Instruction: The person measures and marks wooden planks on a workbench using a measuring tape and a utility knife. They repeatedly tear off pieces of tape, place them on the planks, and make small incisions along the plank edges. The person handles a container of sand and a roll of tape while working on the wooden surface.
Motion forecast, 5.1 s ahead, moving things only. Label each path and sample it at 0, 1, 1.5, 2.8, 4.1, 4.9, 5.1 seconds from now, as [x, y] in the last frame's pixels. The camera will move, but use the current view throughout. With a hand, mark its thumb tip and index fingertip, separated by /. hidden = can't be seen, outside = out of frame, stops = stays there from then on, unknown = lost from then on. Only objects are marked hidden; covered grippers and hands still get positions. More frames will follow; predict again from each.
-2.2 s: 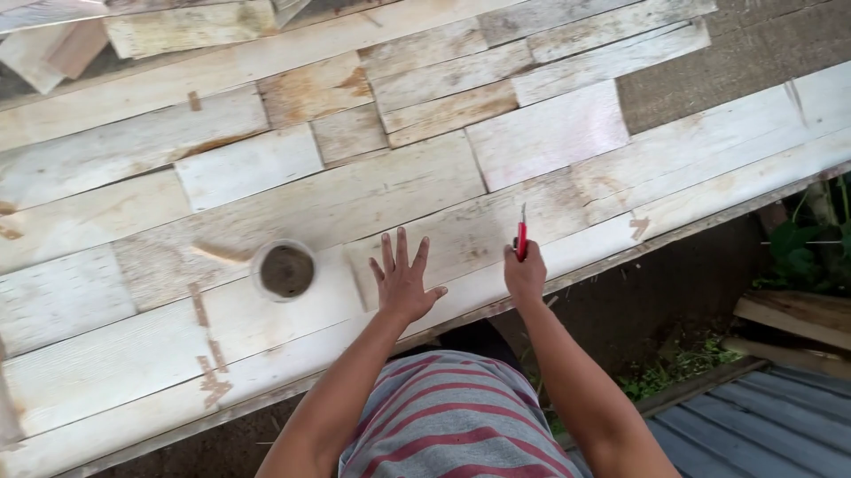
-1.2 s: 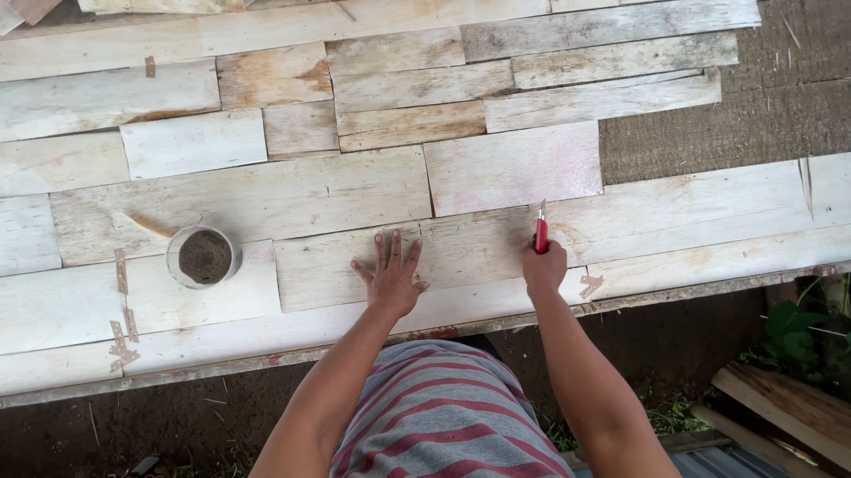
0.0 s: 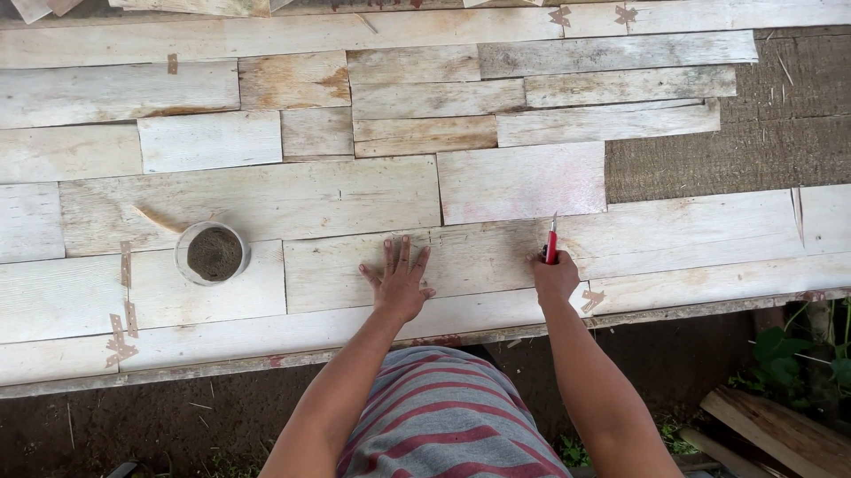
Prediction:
red utility knife: [552, 246] [549, 244] [433, 267] [510, 277] [550, 258] [549, 261] [550, 267]
left hand: [432, 290]/[427, 249] [391, 288]/[389, 252] [345, 306]/[340, 258] [451, 294]/[463, 258] [523, 290]/[532, 242] stops
right hand: [526, 259]/[543, 258] [530, 259]/[545, 257] [423, 273]/[442, 250] [503, 284]/[519, 264] [543, 270]/[550, 276] [545, 277]/[549, 282] [546, 281]/[550, 287]

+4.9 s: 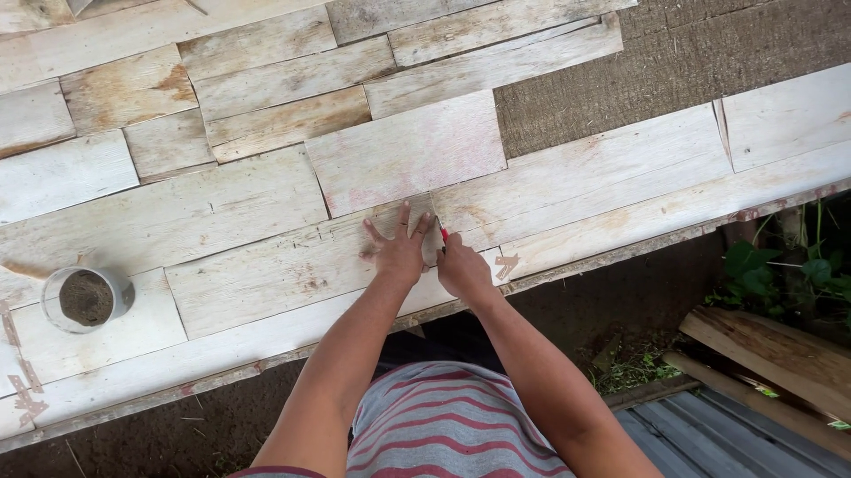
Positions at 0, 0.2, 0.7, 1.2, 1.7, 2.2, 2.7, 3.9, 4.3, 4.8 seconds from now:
red utility knife: [443, 235] [444, 242] [449, 256] [445, 237] [443, 236] [446, 247] [449, 258] [443, 234] [442, 236] [447, 249]
right hand: [439, 253]/[448, 257] [441, 258]/[450, 262] [444, 274]/[453, 277] [438, 251]/[451, 255] [436, 251]/[448, 255] [441, 264]/[450, 268] [444, 273]/[455, 276] [437, 248]/[445, 255] [435, 250]/[445, 254] [445, 264]/[453, 266]

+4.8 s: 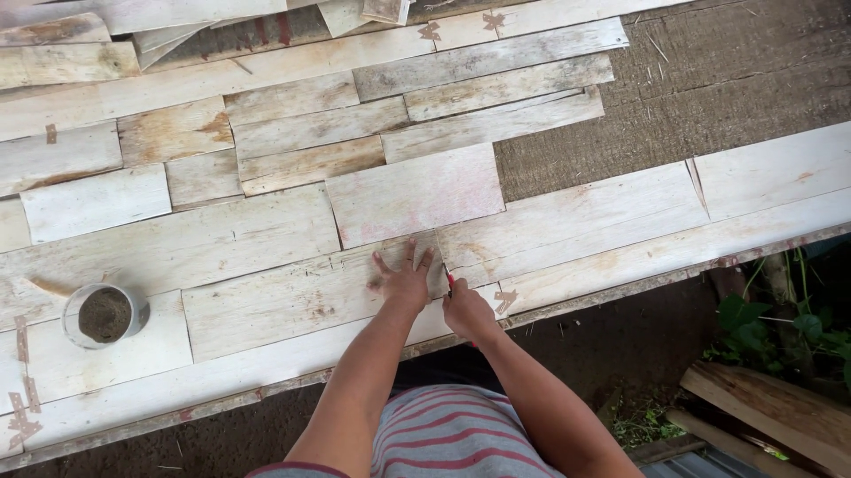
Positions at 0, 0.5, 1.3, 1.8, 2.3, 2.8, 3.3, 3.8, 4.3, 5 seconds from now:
red utility knife: [451, 280] [451, 290] [442, 247] [401, 238] [286, 293] [278, 303] [279, 301] [271, 301] [199, 288] [164, 285]
left hand: [428, 300]/[427, 251] [423, 295]/[423, 247] [410, 292]/[414, 252] [356, 281]/[353, 261] [236, 341]/[223, 295] [240, 345]/[229, 296] [212, 326]/[198, 289] stops
right hand: [448, 294]/[456, 297] [445, 303]/[453, 309] [435, 259]/[443, 259] [386, 254]/[398, 251] [266, 302]/[284, 292] [267, 313]/[280, 297] [266, 314]/[280, 296] [261, 314]/[274, 294] [192, 298]/[202, 284] [164, 292]/[181, 283]

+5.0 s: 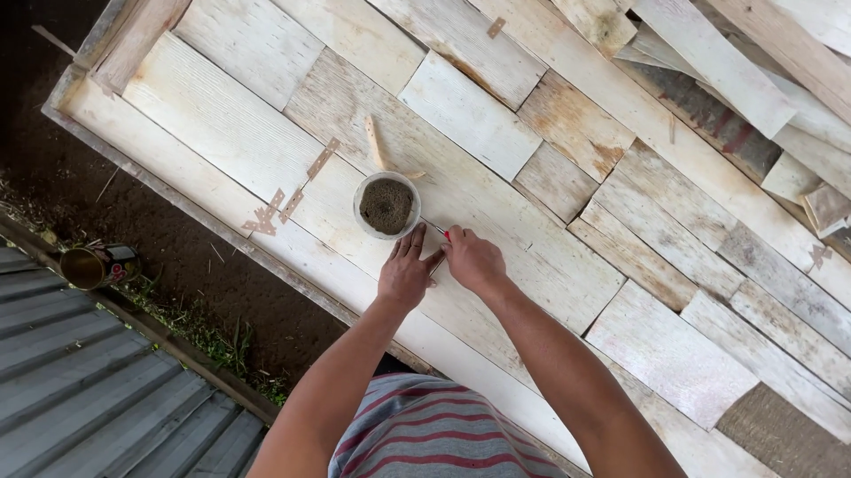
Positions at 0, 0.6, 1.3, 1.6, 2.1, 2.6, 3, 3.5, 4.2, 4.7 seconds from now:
red utility knife: [447, 236] [444, 235] [447, 236] [451, 241] [455, 244] [464, 250] [471, 257] [479, 259] [450, 252] [481, 250]
left hand: [434, 284]/[446, 249] [435, 284]/[447, 253] [449, 267]/[448, 247] [443, 267]/[452, 252] [437, 273]/[452, 254] [433, 281]/[450, 252] [434, 283]/[449, 252] [435, 281]/[448, 250] [406, 278]/[420, 250] [417, 279]/[428, 249]
right hand: [446, 246]/[456, 245] [444, 246]/[454, 246] [452, 248]/[458, 249] [456, 252]/[461, 253] [464, 253]/[467, 257] [476, 259]/[475, 262] [483, 267]/[482, 269] [479, 265]/[485, 267] [446, 250]/[450, 244] [469, 238]/[472, 237]

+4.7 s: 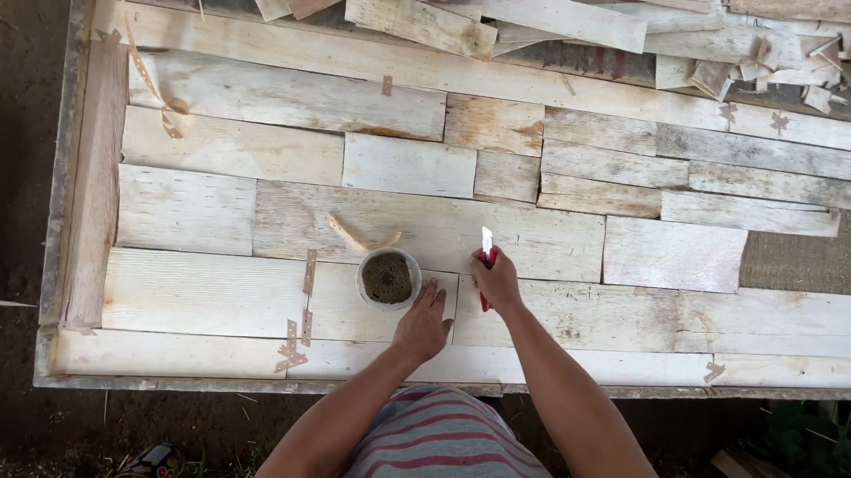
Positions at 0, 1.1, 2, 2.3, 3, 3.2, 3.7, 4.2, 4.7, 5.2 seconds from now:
red utility knife: [487, 266] [520, 56] [516, 56] [511, 39] [503, 76] [492, 149] [433, 289] [364, 302] [332, 285] [342, 306]
clear plastic container with brown filling: [388, 279] [388, 279] [388, 279] [388, 279] [388, 279] [388, 279] [387, 273] [322, 283] [279, 280] [408, 250]
short yellowish veneer piece with dark stain: [420, 23] [420, 23] [423, 11] [422, 1] [416, 11] stops
left hand: [450, 320]/[442, 289] [445, 71]/[442, 55] [442, 58]/[442, 45] [442, 54]/[441, 27] [404, 103]/[408, 86] [378, 152]/[381, 151] [357, 266]/[353, 262] [291, 278]/[290, 270] [242, 264]/[244, 262] [261, 231]/[269, 228]
right hand: [472, 262]/[473, 259] [510, 60]/[513, 54] [505, 40]/[507, 38] [496, 26]/[500, 21] [489, 54]/[498, 44] [471, 132]/[477, 128] [411, 278]/[417, 267] [337, 285]/[345, 282] [313, 297]/[334, 275] [356, 253]/[363, 244]

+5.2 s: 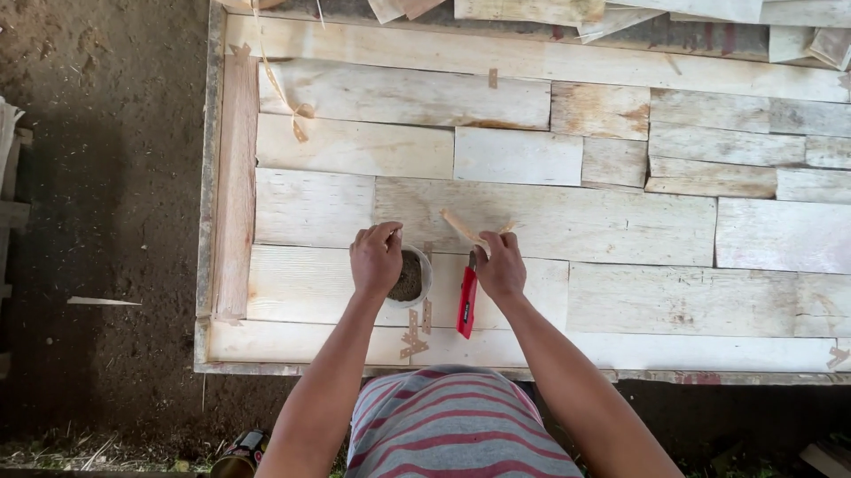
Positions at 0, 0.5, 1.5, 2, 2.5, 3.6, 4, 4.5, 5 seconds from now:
strip of brown paper tape: [469, 232] [485, 226] [561, 292] [565, 300] [561, 298] [517, 236] [513, 236] [517, 230] [518, 231]
left hand: [395, 230]/[400, 226] [389, 257]/[385, 258] [533, 285]/[535, 280] [555, 305]/[577, 284] [550, 301]/[571, 284] [529, 280]/[535, 249] [544, 289]/[539, 249] [548, 294]/[545, 250] [537, 288]/[545, 252]
right hand: [477, 248]/[481, 239] [495, 254]/[495, 254] [576, 302]/[577, 301] [577, 307]/[579, 306] [573, 323]/[572, 322] [548, 261]/[559, 247] [556, 259]/[569, 255] [554, 258]/[554, 272] [554, 261]/[555, 274]

